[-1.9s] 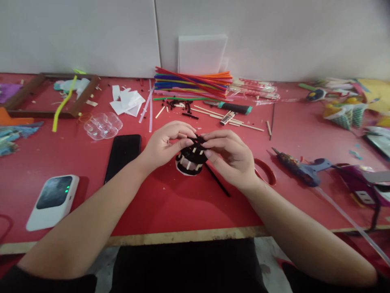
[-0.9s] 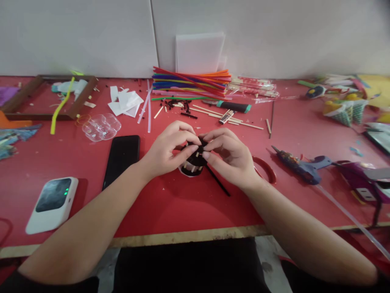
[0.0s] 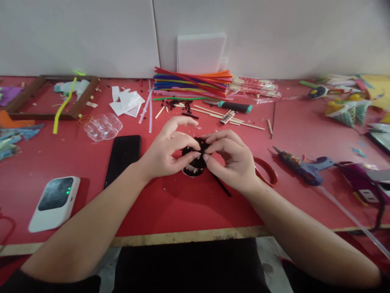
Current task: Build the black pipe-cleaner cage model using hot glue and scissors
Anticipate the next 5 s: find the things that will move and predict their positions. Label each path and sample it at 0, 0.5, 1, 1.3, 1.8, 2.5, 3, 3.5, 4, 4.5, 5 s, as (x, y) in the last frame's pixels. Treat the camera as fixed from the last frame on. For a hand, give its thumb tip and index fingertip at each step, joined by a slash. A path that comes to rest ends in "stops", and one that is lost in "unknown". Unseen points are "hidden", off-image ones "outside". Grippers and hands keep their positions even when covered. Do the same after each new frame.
black pipe-cleaner cage model: (195, 157) (199, 154) (197, 153) (197, 147) (196, 146) (200, 148) (200, 145) (200, 145) (202, 142) (184, 131) (173, 116)
black pipe-cleaner piece: (219, 181) (219, 181) (219, 181) (219, 181) (219, 181) (219, 181) (219, 181) (219, 181) (219, 181) (219, 181) (205, 150)
left hand: (197, 154)/(198, 150) (195, 154)/(196, 153) (193, 148)/(194, 149) (192, 146)/(191, 146) (193, 146)/(196, 143) (197, 150)/(199, 134) (196, 146)/(200, 134) (198, 155)/(200, 143) (199, 150)/(203, 132) (188, 132)/(185, 117) (176, 122)/(171, 110)
right hand: (206, 156)/(206, 157) (205, 156)/(208, 156) (205, 154)/(203, 153) (224, 142)/(217, 148) (205, 149)/(205, 130) (197, 156)/(205, 133) (198, 153)/(203, 132) (198, 156)/(203, 136) (199, 153)/(207, 134) (202, 151)/(210, 140) (210, 152)/(207, 156)

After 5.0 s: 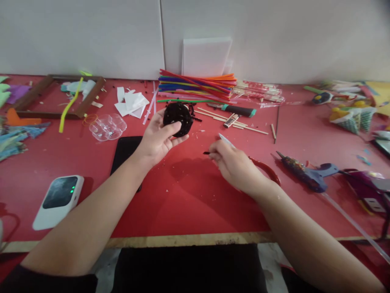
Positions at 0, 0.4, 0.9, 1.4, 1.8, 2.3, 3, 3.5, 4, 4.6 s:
black pipe-cleaner cage model: (177, 119) (196, 142) (199, 149) (199, 150) (199, 151) (198, 148) (200, 141) (173, 118) (178, 123) (188, 134)
black pipe-cleaner piece: (208, 153) hidden hidden hidden hidden (227, 158) (228, 157) (213, 155) stops
blue hot glue gun: (307, 174) (307, 174) (307, 174) (307, 174) (307, 174) (307, 174) (307, 174) (307, 174) (309, 149) (311, 130)
left hand: (181, 125)/(176, 112) (200, 158)/(198, 130) (201, 162)/(204, 137) (202, 161)/(204, 137) (202, 159)/(205, 136) (200, 159)/(204, 136) (205, 155)/(203, 125) (172, 112)/(170, 113) (177, 118)/(174, 118) (197, 143)/(190, 123)
right hand: (213, 155)/(210, 159) (218, 148)/(211, 150) (217, 153)/(207, 153) (218, 154)/(210, 156) (216, 157)/(207, 158) (212, 155)/(214, 153) (217, 157)/(222, 148) (210, 153)/(206, 154) unknown

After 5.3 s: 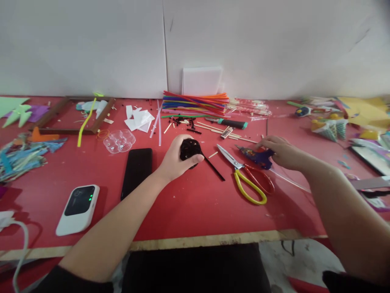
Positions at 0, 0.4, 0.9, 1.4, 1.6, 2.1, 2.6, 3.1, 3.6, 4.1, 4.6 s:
black pipe-cleaner cage model: (191, 152) (196, 156) (200, 159) stops
left hand: (205, 158)/(193, 144) (203, 158)/(194, 144) (199, 156)/(201, 153) (195, 160)/(200, 159) (196, 161)/(201, 161) stops
right hand: (278, 153)/(258, 150) (207, 159)/(201, 153) (209, 159)/(207, 159) (207, 163)/(203, 160) (206, 163)/(203, 161) (206, 163)/(202, 160) (207, 162)/(202, 161) (206, 163)/(200, 161) (206, 163)/(200, 162) (206, 163)/(202, 162) (207, 163)/(206, 162)

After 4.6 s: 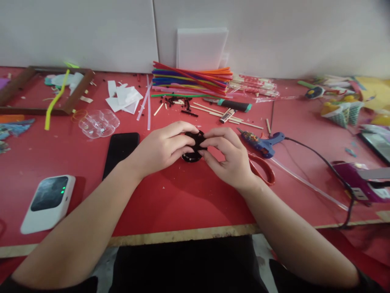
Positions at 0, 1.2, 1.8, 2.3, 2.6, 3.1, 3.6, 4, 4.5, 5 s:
black pipe-cleaner cage model: (193, 146) (193, 146) (193, 145) (194, 140) (195, 140) (196, 141) (191, 146) (192, 147) (189, 139) (192, 145)
left hand: (191, 148)/(196, 147) (191, 149)/(192, 149) (191, 150)/(196, 139) (197, 154)/(201, 129) (195, 153)/(198, 125) (193, 144)/(203, 118) (204, 162)/(199, 128) (205, 159)/(203, 138) (205, 157)/(199, 129) (203, 163)/(208, 130)
right hand: (203, 150)/(201, 148) (201, 150)/(200, 148) (202, 149)/(201, 146) (216, 144)/(211, 130) (206, 148)/(207, 141) (204, 151)/(207, 139) (201, 151)/(198, 146) (200, 152)/(198, 149) (204, 150)/(205, 134) (203, 152)/(205, 150)

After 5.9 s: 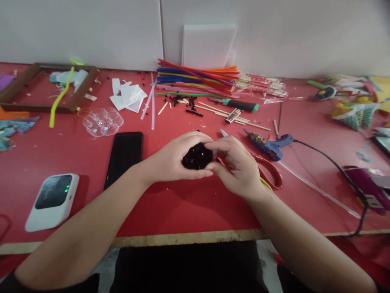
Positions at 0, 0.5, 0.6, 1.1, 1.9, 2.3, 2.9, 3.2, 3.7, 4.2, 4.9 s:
black pipe-cleaner cage model: (197, 156) (200, 143) (200, 142) (206, 146) (196, 158) (196, 161) (200, 150) (203, 151) (199, 155) (192, 141) (192, 142)
black pipe-cleaner piece: (221, 164) (221, 164) (221, 164) (221, 164) (221, 164) (221, 164) (221, 164) (221, 164) (221, 164) (221, 164) (220, 137)
left hand: (216, 176)/(217, 149) (212, 164)/(211, 131) (215, 166)/(206, 133) (215, 164)/(211, 127) (208, 135)/(207, 141) (213, 139)/(202, 155) (218, 168)/(207, 142) (212, 153)/(203, 133) (204, 142)/(205, 136) (185, 121)/(188, 115) (208, 153)/(190, 123)
right hand: (205, 162)/(204, 148) (216, 146)/(214, 137) (220, 145)/(213, 138) (219, 145)/(210, 132) (214, 153)/(211, 149) (211, 157)/(212, 159) (211, 156)/(212, 149) (216, 146)/(213, 139) (220, 142)/(213, 140) (212, 147)/(212, 147) (221, 143)/(223, 138)

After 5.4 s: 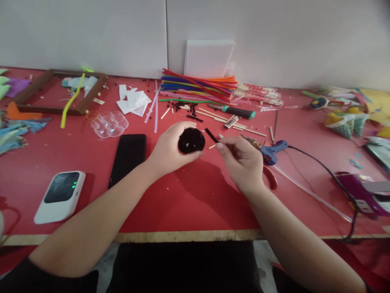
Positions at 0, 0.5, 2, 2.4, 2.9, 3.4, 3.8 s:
black pipe-cleaner cage model: (191, 142) (194, 150) (200, 144) (198, 144) (199, 152) (196, 139) (186, 130)
black pipe-cleaner piece: (215, 139) (220, 147) (226, 161) (225, 160) (225, 147) (224, 136) (210, 166)
left hand: (201, 153)/(197, 131) (205, 159)/(194, 143) (202, 147)/(205, 132) (198, 146)/(203, 132) (195, 155)/(207, 143) (208, 154)/(200, 127) (200, 139)/(185, 118)
right hand: (217, 145)/(216, 147) (218, 147)/(214, 148) (214, 154)/(206, 154) (212, 155)/(207, 153) (221, 158)/(203, 162) (229, 147)/(222, 145) (236, 145)/(227, 143)

